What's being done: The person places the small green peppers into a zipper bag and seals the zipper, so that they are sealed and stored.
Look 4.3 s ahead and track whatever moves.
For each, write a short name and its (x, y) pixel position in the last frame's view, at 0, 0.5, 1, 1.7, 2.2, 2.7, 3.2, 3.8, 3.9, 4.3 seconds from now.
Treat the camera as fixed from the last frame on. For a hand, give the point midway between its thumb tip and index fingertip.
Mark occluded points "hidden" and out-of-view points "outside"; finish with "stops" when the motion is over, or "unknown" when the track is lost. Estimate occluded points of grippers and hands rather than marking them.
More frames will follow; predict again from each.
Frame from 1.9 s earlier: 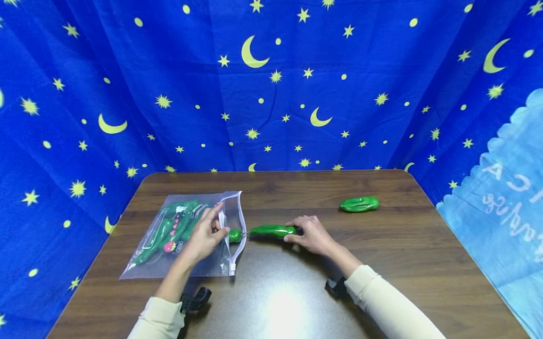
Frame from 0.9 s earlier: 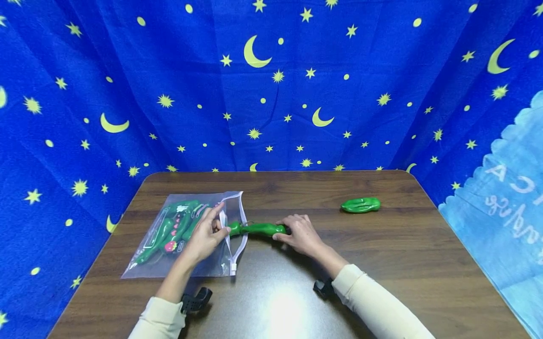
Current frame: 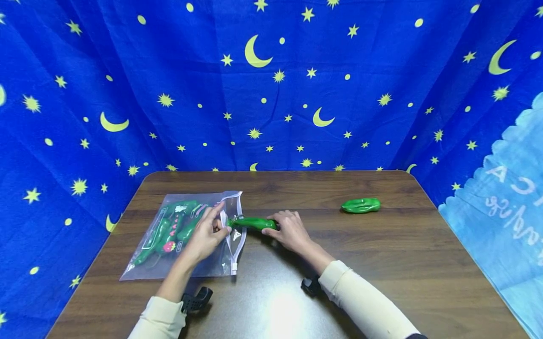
small green pepper: (256, 223) (248, 224) (240, 224) (235, 223) (232, 224) (231, 226) (232, 233) stops
right hand: (263, 226) (255, 226) (246, 225) (236, 225) (230, 225) (226, 227) (232, 224) (265, 218) (273, 216) (302, 209)

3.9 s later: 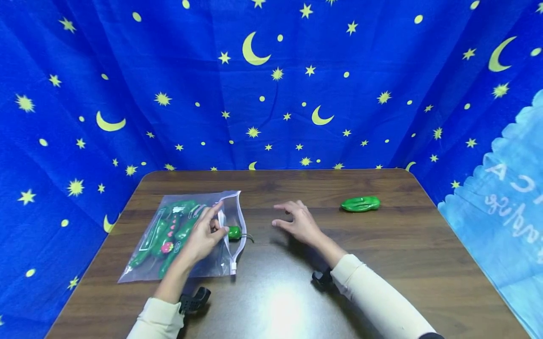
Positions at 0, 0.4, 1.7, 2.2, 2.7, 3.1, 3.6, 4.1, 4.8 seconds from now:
small green pepper: (361, 204) (361, 204) (359, 203) (363, 201) (347, 202) (322, 209) (295, 223) (280, 235) (272, 237)
right hand: (272, 215) (301, 208) (364, 203) (366, 205) (352, 207) (330, 214) (303, 226) (289, 236) (280, 238)

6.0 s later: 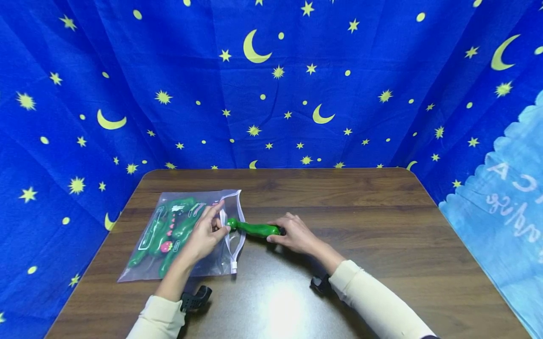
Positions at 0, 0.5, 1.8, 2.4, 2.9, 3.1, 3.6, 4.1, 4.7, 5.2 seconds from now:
small green pepper: (259, 230) (256, 227) (252, 225) (259, 221) (254, 230) (253, 232) (250, 235) (243, 231) (240, 228) (237, 227)
right hand: (266, 232) (262, 229) (258, 227) (264, 224) (262, 232) (261, 235) (255, 237) (249, 234) (243, 231) (238, 231)

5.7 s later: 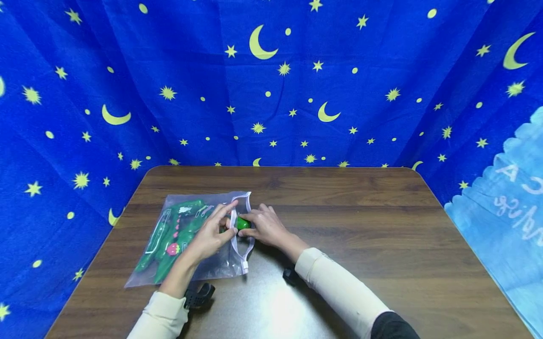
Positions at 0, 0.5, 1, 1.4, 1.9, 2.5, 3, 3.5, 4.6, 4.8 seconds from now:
right hand: (237, 226) (238, 224) (251, 221) (248, 222) (243, 223) (235, 225) (248, 226) (252, 246) (243, 270) (244, 270)

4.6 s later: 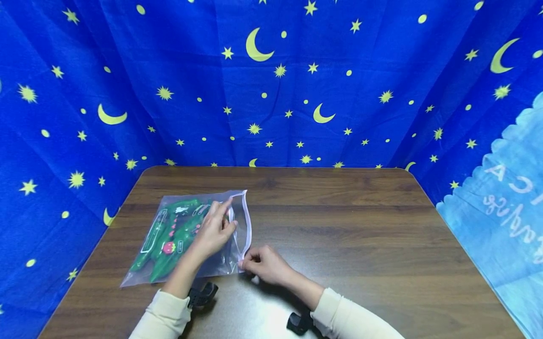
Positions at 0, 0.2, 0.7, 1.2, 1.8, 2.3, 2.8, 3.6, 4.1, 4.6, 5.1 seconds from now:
left hand: (232, 211) (231, 211) (219, 238) (228, 276) (240, 282) (236, 276) (233, 275) (231, 275) (231, 273) (232, 277) (231, 279)
right hand: (239, 269) (240, 269) (240, 270) (240, 268) (239, 266) (238, 266) (237, 268) (236, 266) (236, 265) (238, 250) (238, 242)

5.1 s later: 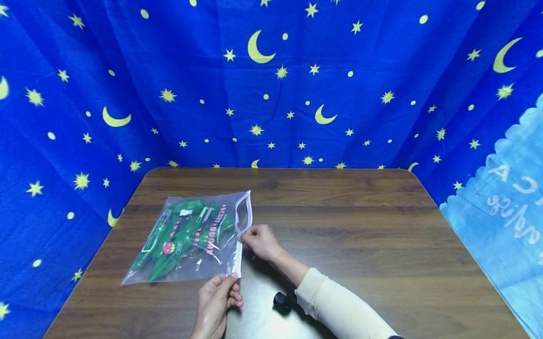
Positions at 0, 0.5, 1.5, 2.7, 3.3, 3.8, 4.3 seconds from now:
right hand: (240, 242) (241, 235) (241, 220) (244, 207) (245, 200) (246, 195) (251, 196)

